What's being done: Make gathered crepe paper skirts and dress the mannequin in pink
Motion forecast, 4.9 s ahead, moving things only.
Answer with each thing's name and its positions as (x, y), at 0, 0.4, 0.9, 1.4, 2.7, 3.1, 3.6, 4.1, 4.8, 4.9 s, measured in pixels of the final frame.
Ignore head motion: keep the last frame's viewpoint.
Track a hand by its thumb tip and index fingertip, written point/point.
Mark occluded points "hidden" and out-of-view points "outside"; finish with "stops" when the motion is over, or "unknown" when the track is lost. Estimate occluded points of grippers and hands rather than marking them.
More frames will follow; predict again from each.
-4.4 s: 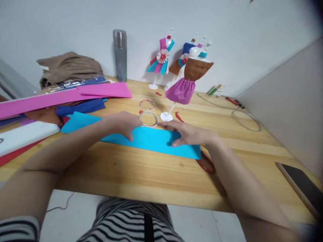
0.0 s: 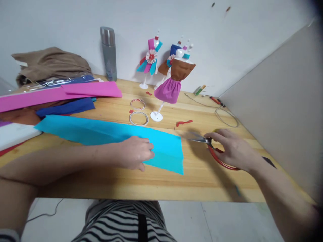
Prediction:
turquoise crepe paper sheet: (117, 133) (117, 134) (115, 130) (120, 147) (117, 115) (121, 118) (118, 112) (123, 113) (119, 113) (118, 112)
scissors with red and yellow handles: (213, 143) (211, 147) (215, 148) (203, 144) (153, 128) (159, 125) (160, 124) (167, 125) (162, 141) (163, 149)
left hand: (144, 168)/(144, 158) (145, 155)/(147, 158) (151, 136)/(149, 139) (136, 134)/(134, 132) (114, 103)/(116, 103) (120, 106)/(116, 109) (149, 138)/(153, 164) (130, 117)/(143, 119) (138, 141)/(140, 138) (135, 143)/(137, 139)
right hand: (210, 145)/(203, 139) (204, 149)/(202, 143) (210, 150)/(202, 141) (190, 146)/(191, 140) (146, 129)/(148, 124) (150, 128)/(153, 121) (150, 125)/(154, 118) (157, 124)/(159, 118) (172, 129)/(164, 153) (171, 136)/(159, 160)

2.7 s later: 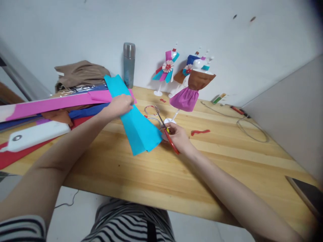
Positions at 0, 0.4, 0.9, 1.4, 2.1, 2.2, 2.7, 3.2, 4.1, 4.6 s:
turquoise crepe paper sheet: (133, 120) (137, 122) (135, 117) (139, 117) (136, 118) (135, 117) stops
scissors with red and yellow handles: (168, 134) (175, 132) (177, 131) (183, 133) (179, 149) (179, 157) (174, 163) (171, 163) stops
left hand: (131, 108)/(132, 108) (136, 111)/(132, 113) (165, 144)/(167, 171) (147, 122)/(157, 124) (153, 146)/(154, 143) (149, 147)/(151, 144) (152, 146)/(153, 145) (153, 141)/(148, 148) (152, 142)/(149, 149) (156, 146)/(153, 153)
right hand: (160, 135)/(163, 130) (164, 134)/(168, 127) (165, 131)/(170, 125) (173, 131)/(174, 125) (190, 137)/(180, 161) (187, 144)/(173, 167) (176, 150)/(163, 174) (172, 150)/(159, 172) (167, 148)/(157, 165) (170, 152)/(154, 167)

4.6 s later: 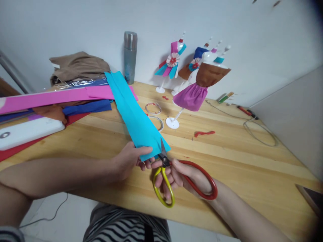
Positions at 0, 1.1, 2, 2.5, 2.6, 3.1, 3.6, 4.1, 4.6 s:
left hand: (157, 150)/(153, 156) (154, 147)/(151, 153) (154, 148)/(153, 150) (154, 147)/(153, 149) stops
right hand: (172, 157)/(154, 171) (174, 153)/(158, 170) (176, 152)/(159, 169) (175, 152)/(159, 169) (176, 152)/(159, 169) (171, 156)/(162, 169) (180, 153)/(162, 169) (175, 155)/(160, 169) unknown

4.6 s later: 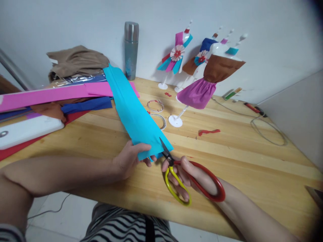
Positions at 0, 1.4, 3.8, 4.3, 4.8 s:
scissors with red and yellow handles: hidden (177, 166) (172, 165) (173, 162) (167, 152)
left hand: (155, 147)/(155, 148) (147, 131)/(152, 141) (147, 136)/(149, 137) (146, 139)/(149, 138) (145, 140)/(150, 141)

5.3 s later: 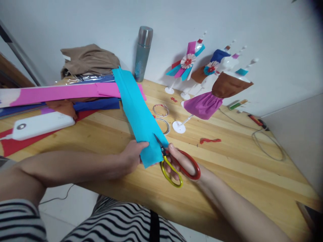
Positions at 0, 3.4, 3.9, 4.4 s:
left hand: (151, 143)/(154, 142) (148, 126)/(145, 123) unknown
right hand: (169, 143)/(170, 168) (169, 145)/(164, 163) (169, 138)/(162, 162) (167, 138)/(162, 162)

